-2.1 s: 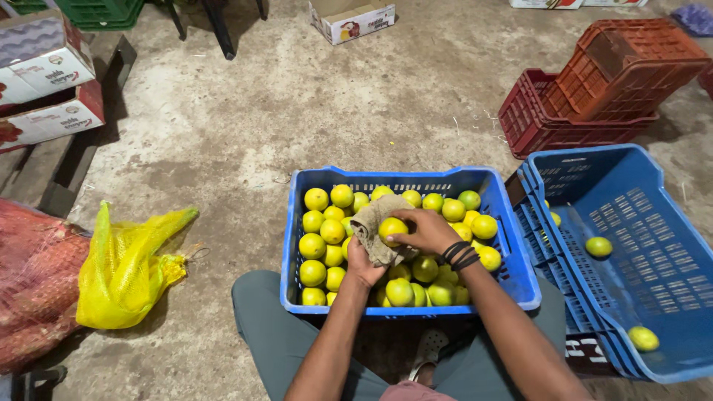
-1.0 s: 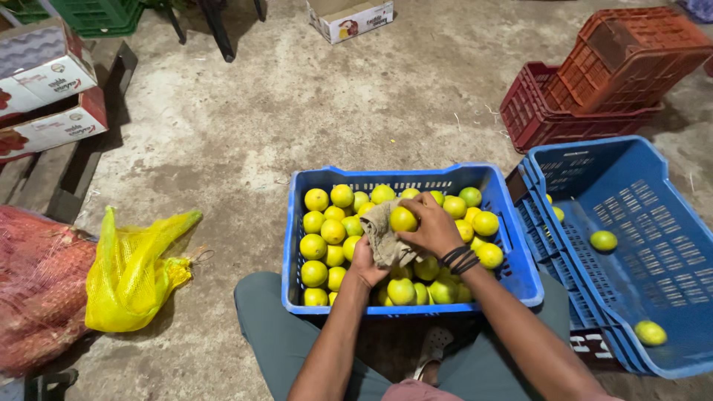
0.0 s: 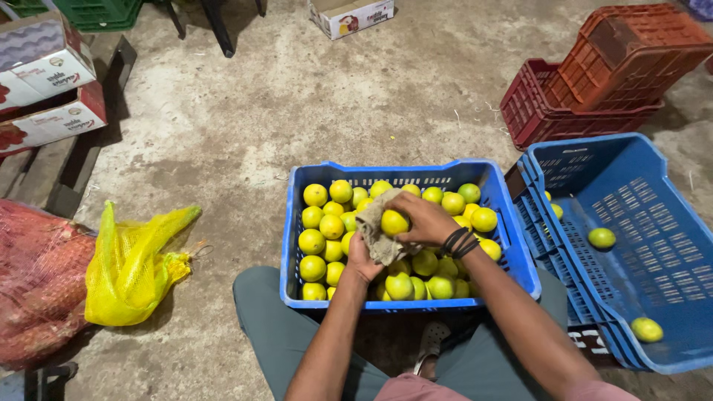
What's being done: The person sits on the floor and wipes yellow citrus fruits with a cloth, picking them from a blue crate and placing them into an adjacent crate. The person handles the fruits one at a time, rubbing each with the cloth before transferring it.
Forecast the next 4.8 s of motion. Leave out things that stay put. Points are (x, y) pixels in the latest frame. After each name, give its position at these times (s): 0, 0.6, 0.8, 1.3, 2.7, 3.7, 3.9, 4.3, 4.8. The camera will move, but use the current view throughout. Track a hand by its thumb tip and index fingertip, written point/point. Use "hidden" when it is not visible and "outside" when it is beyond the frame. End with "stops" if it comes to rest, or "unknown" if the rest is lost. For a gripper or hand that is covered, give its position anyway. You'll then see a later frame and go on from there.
right hand: (393, 236)/(384, 207) (388, 229)/(385, 199) (389, 243)/(387, 214) (390, 240)/(386, 210) (391, 225)/(394, 194) (393, 229)/(398, 197) (396, 236)/(392, 208) stops

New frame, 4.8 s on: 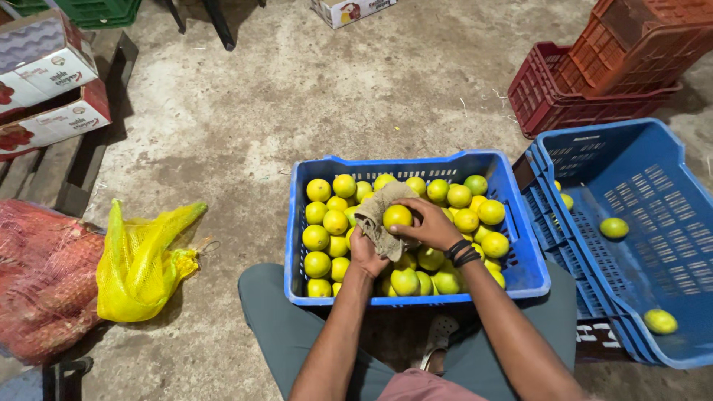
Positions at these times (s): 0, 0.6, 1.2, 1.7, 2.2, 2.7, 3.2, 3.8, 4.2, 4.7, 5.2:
yellow citrus fruit: (397, 218) (404, 215) (399, 207) (394, 215) (396, 223) (612, 203) hidden hidden hidden hidden hidden
yellow citrus fruit: hidden hidden hidden hidden hidden hidden hidden (435, 217) (380, 205) (387, 202) (389, 203)
left hand: (364, 213)/(387, 201) (364, 211)/(388, 202) (363, 213)/(387, 201) (363, 212)/(387, 200) (363, 214)/(384, 201) (350, 213)/(371, 198) (336, 213)/(359, 195) (341, 211)/(363, 195) (350, 208)/(373, 196) (356, 207)/(378, 195) (352, 207)/(379, 195)
right hand: (394, 230)/(395, 203) (394, 231)/(402, 199) (392, 221)/(395, 190) (394, 231)/(383, 198) (396, 239)/(385, 208) (590, 198)/(632, 190) (501, 213)/(501, 193) (425, 226)/(440, 203) (379, 228)/(375, 198) (385, 221)/(392, 190) (390, 208)/(396, 190)

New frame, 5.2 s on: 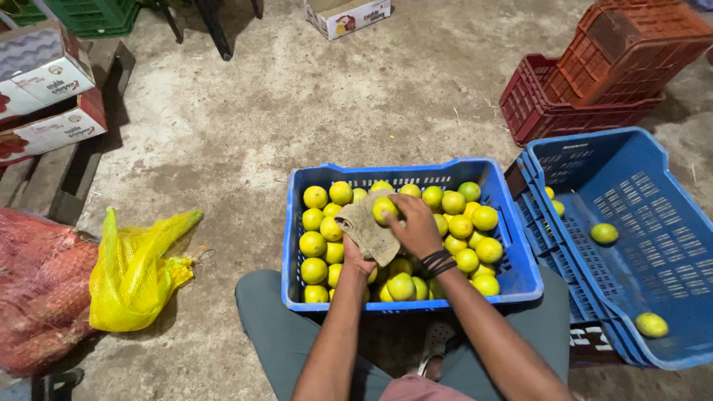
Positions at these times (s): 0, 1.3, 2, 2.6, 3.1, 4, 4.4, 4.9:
yellow citrus fruit: (384, 211) (383, 214) (378, 223) (378, 222) (379, 229) (383, 219) stops
right hand: (385, 215)/(391, 197) (378, 230)/(385, 199) (371, 237)/(373, 211) (377, 229)/(380, 206) (380, 246)/(367, 217) (378, 233)/(380, 206) (377, 233)/(389, 200) (381, 215)/(389, 199)

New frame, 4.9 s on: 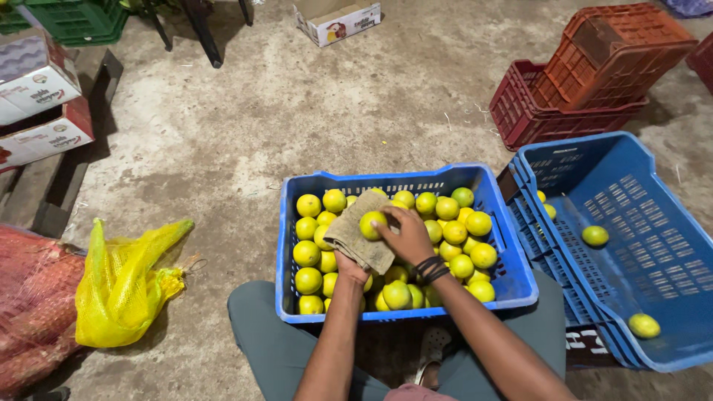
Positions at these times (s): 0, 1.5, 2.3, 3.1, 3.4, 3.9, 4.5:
yellow citrus fruit: (373, 225) (375, 236) (377, 224) (377, 240) (376, 228) stops
right hand: (374, 224)/(382, 208) (371, 247)/(367, 219) (372, 242)/(376, 208) (378, 258)/(372, 223) (369, 243)/(376, 214) stops

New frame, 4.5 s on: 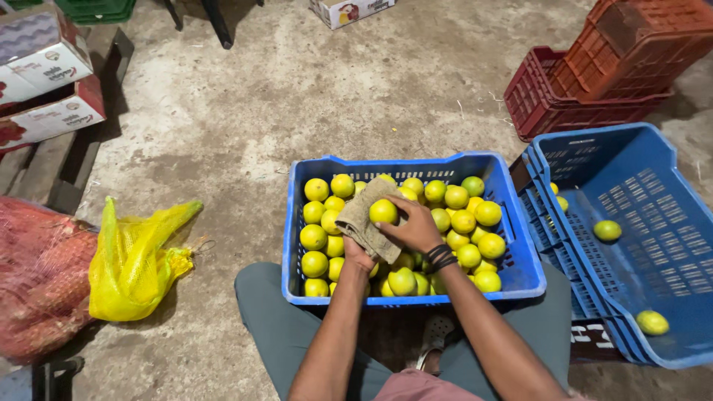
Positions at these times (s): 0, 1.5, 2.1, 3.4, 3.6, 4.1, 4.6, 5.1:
yellow citrus fruit: (383, 213) (382, 217) (376, 222) (572, 178) (579, 206) hidden hidden hidden
yellow-green citrus fruit: hidden hidden hidden hidden hidden (409, 236) (383, 208) (374, 216)
left hand: (347, 212)/(369, 199) (349, 211)/(369, 198) (350, 212)/(371, 201) (344, 212)/(369, 198) (340, 210)/(367, 196) (330, 214)/(356, 196) (342, 210)/(366, 195) (346, 212)/(366, 198)
right hand: (380, 225)/(387, 197) (380, 228)/(384, 204) (376, 231)/(368, 207) (557, 187)/(582, 167) (582, 197)/(588, 196) (404, 249)/(408, 222) (388, 219)/(391, 192) (371, 209)/(377, 197)

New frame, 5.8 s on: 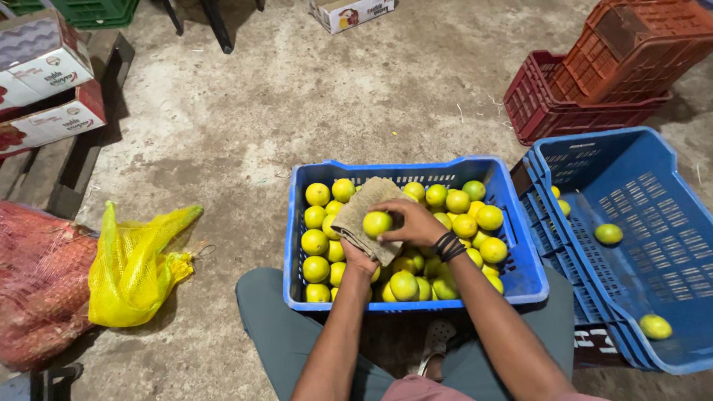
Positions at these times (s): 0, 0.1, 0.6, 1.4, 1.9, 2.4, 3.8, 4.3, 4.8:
yellow-green citrus fruit: (377, 224) (383, 210) (392, 210) (392, 209) (391, 201) (390, 205) (388, 205) (385, 217) (385, 221)
right hand: (384, 238)/(373, 208) (384, 224)/(378, 195) (385, 227)/(384, 199) (385, 228)/(388, 195) (385, 218)/(387, 187) (383, 221)/(391, 194) (387, 226)/(384, 194) (385, 228)/(381, 194) (388, 233)/(380, 202)

